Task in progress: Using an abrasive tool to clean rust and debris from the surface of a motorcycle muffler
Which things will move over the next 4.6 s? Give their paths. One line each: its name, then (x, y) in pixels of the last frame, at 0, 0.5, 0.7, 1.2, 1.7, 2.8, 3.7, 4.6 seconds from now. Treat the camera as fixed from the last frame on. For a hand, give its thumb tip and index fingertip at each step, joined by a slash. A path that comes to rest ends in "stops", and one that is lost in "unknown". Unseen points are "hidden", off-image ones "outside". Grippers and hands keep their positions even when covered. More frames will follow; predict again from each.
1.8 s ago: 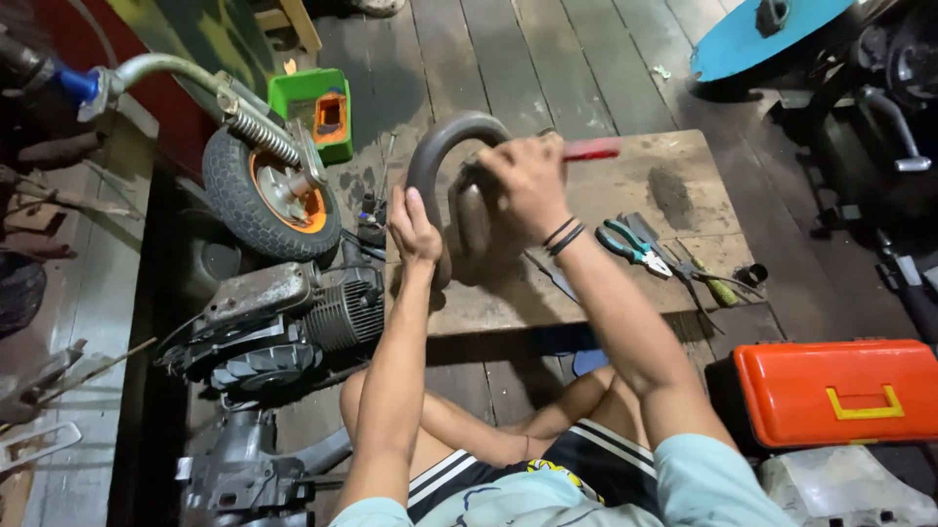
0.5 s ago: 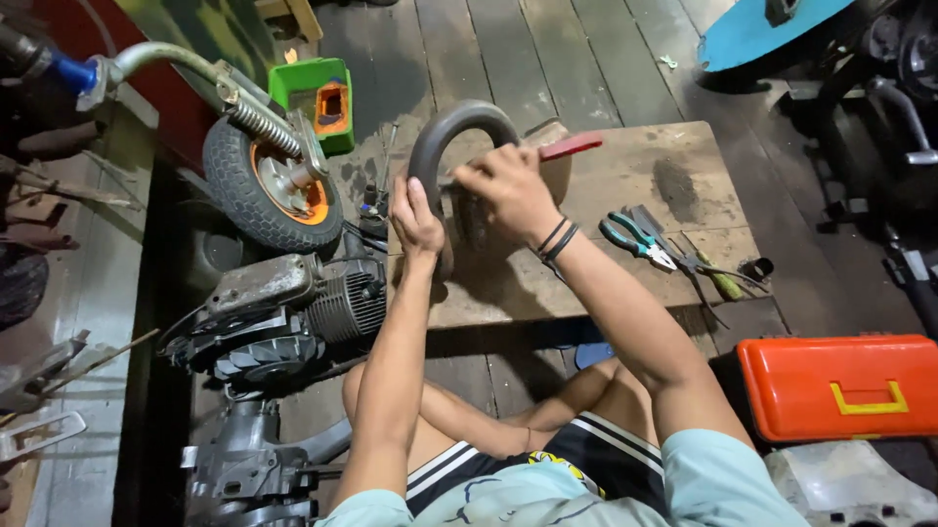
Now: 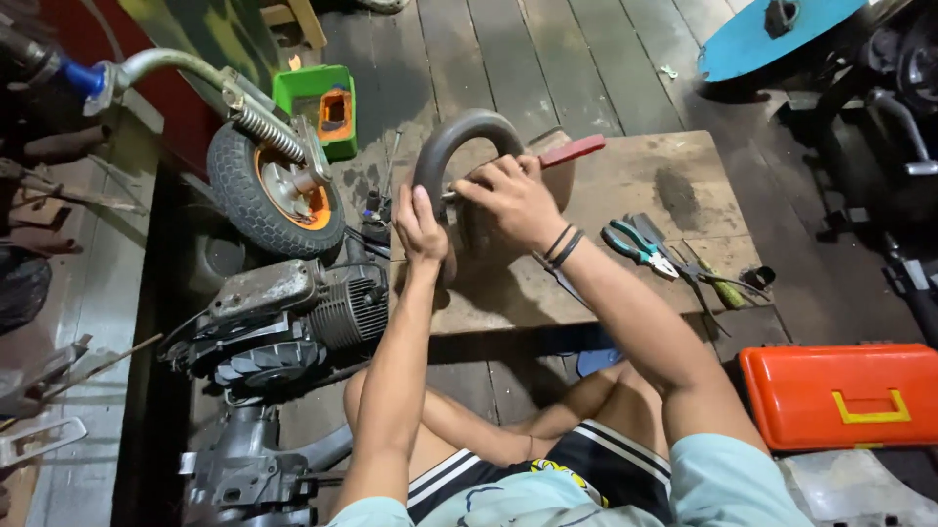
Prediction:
rusty motorcycle muffler with curved pipe: (469, 209) (473, 202) (476, 195) (470, 204) (468, 206) (482, 190) stops
red-handled wire brush: (529, 168) (541, 159) (557, 151) (534, 163) (531, 166) (572, 150) (569, 141) (569, 141)
right hand: (479, 199)/(455, 188) (502, 188)/(469, 170) (512, 165)/(489, 152) (492, 194)/(463, 180) (482, 194)/(462, 182) (530, 166)/(514, 139) (522, 162)/(501, 140) (525, 163)/(503, 139)

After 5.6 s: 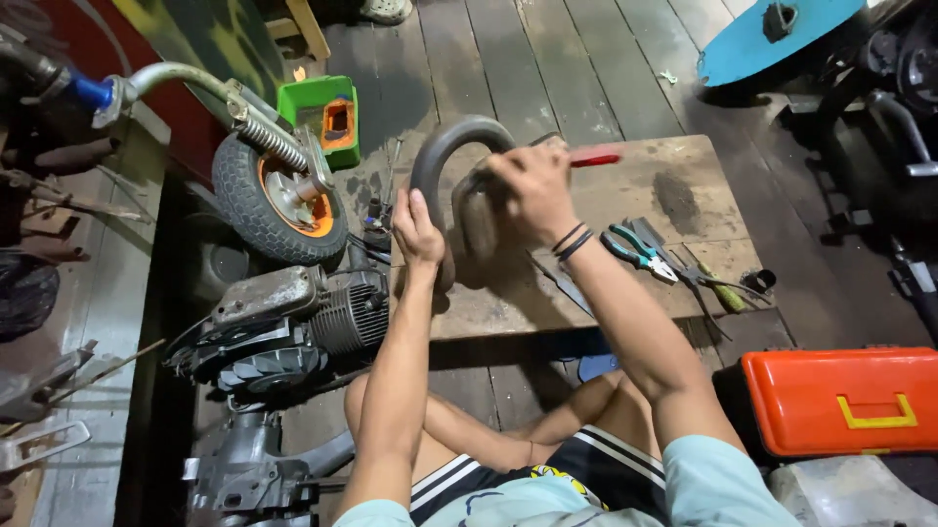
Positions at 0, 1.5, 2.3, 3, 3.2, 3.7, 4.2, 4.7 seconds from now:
red-handled wire brush: (551, 161) (528, 158) (521, 166) (561, 149) (523, 162) (550, 153) (569, 148) (555, 153)
left hand: (411, 192)/(420, 179) (408, 194)/(417, 181) (412, 196)/(420, 186) (413, 192)/(421, 182) (412, 196)/(424, 194) (415, 195)/(419, 190) (410, 194)/(427, 197) (412, 190)/(410, 182)
right hand: (512, 186)/(487, 162) (481, 191)/(462, 182) (473, 199)/(451, 189) (516, 167)/(496, 148) (474, 203)/(454, 189) (509, 176)/(479, 163) (527, 171)/(505, 146) (505, 191)/(488, 156)

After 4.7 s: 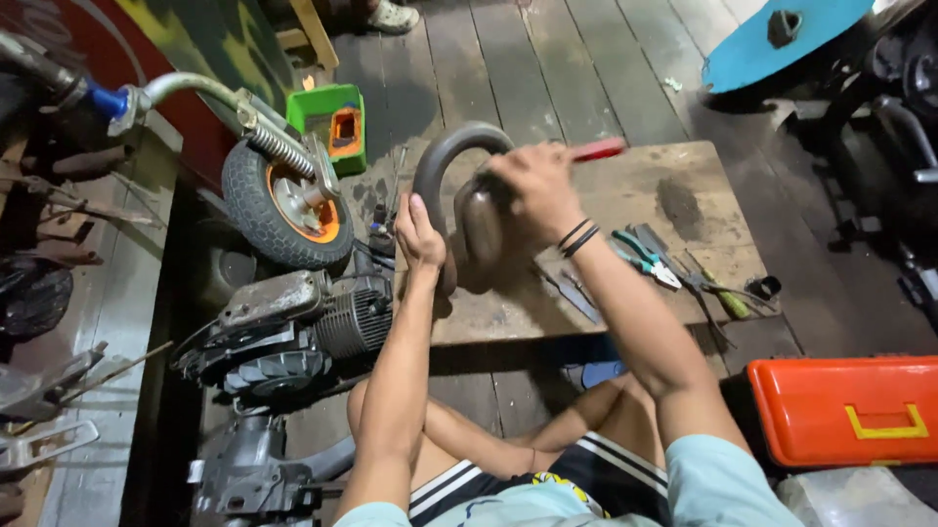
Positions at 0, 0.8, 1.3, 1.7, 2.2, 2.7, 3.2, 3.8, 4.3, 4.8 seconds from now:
rusty motorcycle muffler with curved pipe: (479, 205) (481, 202) (475, 206) (478, 208) (472, 215) (468, 224) (467, 219) stops
red-handled wire brush: (554, 160) (565, 154) (544, 160) (553, 159) (532, 169) (518, 179) (520, 168) (528, 168) (525, 168) (532, 162)
left hand: (413, 196)/(412, 189) (411, 197)/(422, 186) (411, 199)/(423, 192) (411, 200)/(422, 191) (411, 202)/(422, 191) (414, 200)/(420, 195) stops
right hand: (505, 197)/(487, 163) (520, 175)/(498, 151) (505, 190)/(476, 166) (513, 190)/(488, 161) (494, 205)/(460, 181) (469, 219)/(447, 211) (477, 206)/(452, 200) (479, 202)/(461, 193) (476, 205)/(455, 187) (498, 199)/(468, 180)

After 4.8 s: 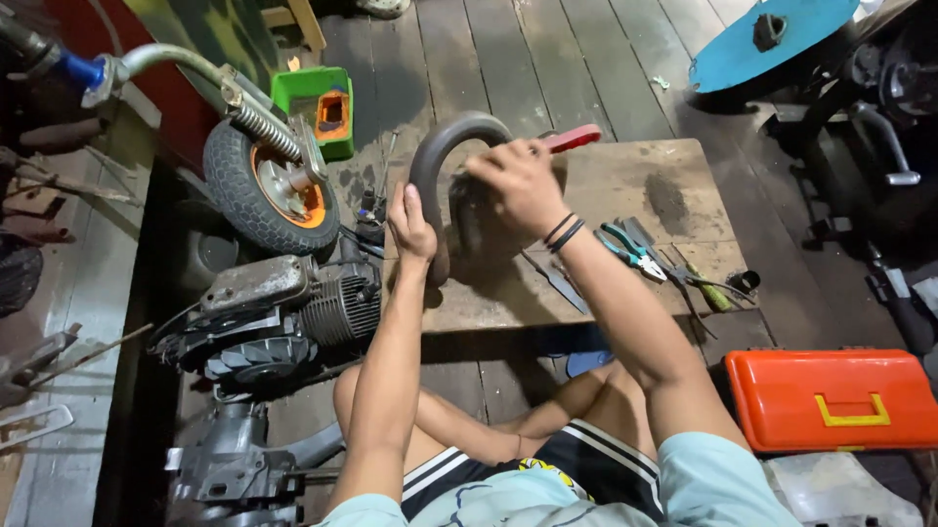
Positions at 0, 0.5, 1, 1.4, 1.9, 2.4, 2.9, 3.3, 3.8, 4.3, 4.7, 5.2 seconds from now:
red-handled wire brush: (532, 151) (548, 151) (567, 146) (561, 148) (568, 155) (568, 150) (563, 155) (559, 154) (557, 154) (551, 152) (563, 151) (556, 154)
right hand: (496, 187)/(466, 166) (509, 177)/(485, 155) (527, 170)/(506, 140) (523, 185)/(503, 146) (532, 177)/(514, 140) (531, 165)/(509, 136) (514, 171)/(499, 143) (517, 168)/(496, 140) (516, 178)/(496, 150) (501, 175)/(480, 150) (519, 171)/(494, 148) (506, 172)/(487, 151)

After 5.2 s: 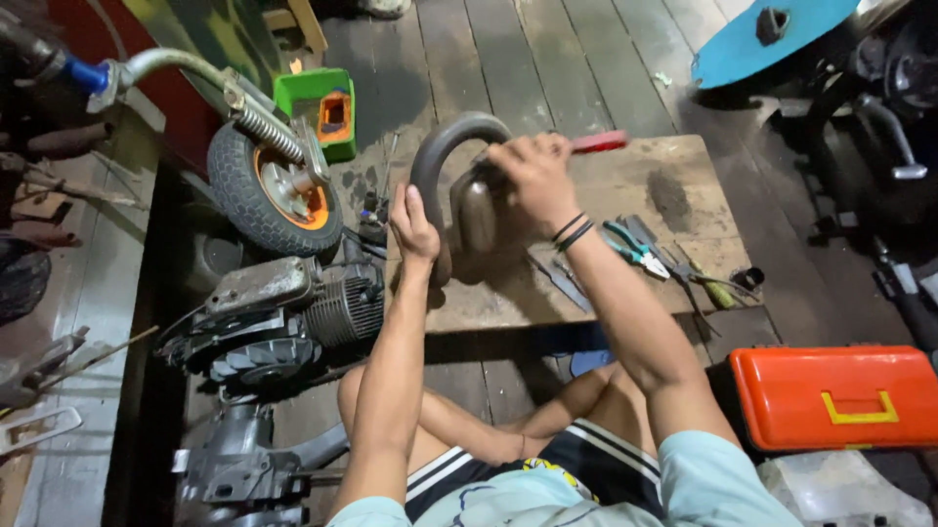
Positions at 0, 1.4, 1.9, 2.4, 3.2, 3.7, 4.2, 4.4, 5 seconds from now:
rusty motorcycle muffler with curved pipe: (475, 196) (465, 204) (461, 208) (464, 214) (494, 199) (506, 215) (511, 222) (516, 220) (520, 207)
red-handled wire brush: (554, 152) (526, 159) (518, 158) (516, 164) (615, 178) (615, 225) stops
left hand: (405, 188)/(420, 178) (404, 191)/(418, 183) (409, 189)/(416, 184) (409, 192)/(424, 193) (424, 194)/(424, 187) (448, 224)/(430, 211) (466, 215)/(437, 185) (492, 198)/(456, 166) (510, 176)/(477, 139)
right hand: (505, 172)/(485, 150) (479, 186)/(456, 178) (466, 194)/(450, 184) (469, 201)/(449, 196) (595, 179)/(573, 155) (627, 211)/(636, 190) (629, 215)/(636, 195) stops

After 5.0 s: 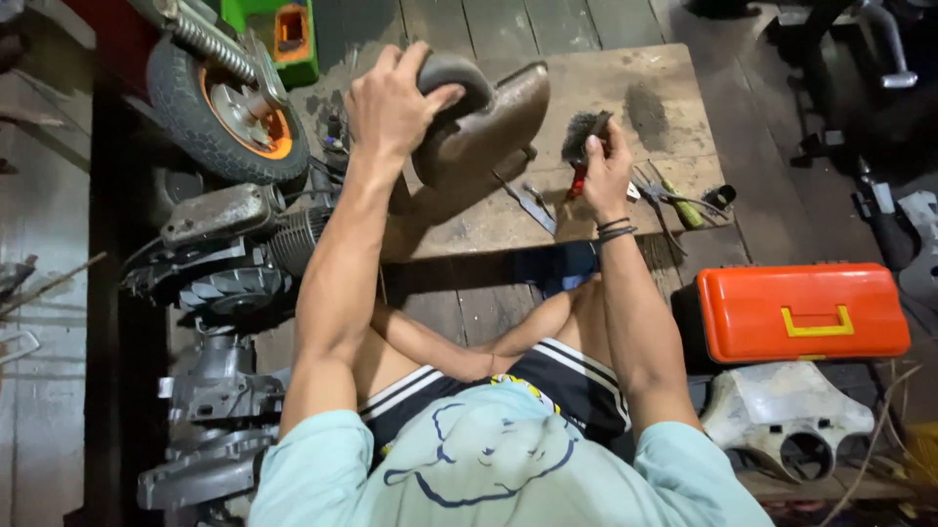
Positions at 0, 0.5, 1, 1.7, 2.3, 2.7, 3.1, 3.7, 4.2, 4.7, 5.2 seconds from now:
red-handled wire brush: (586, 151) (600, 149) (613, 140) (611, 109) (604, 87) (572, 94) (570, 90) (614, 78) (611, 79) (588, 88) (585, 91)
left hand: (464, 89)/(424, 45) (469, 96)/(442, 48) (471, 69)/(445, 59) (479, 49)/(442, 51) (480, 40)/(443, 45) (480, 35)/(444, 42) (482, 34)/(442, 45) stops
right hand: (594, 136)/(607, 117) (612, 133)/(622, 118) (639, 112)/(651, 103) (579, 88)/(566, 64) (554, 96)/(544, 72) (508, 111)/(499, 99) (522, 113)/(497, 100) (568, 90)/(553, 71) (570, 99)/(540, 80) (535, 106)/(519, 86) (536, 111)/(513, 96)

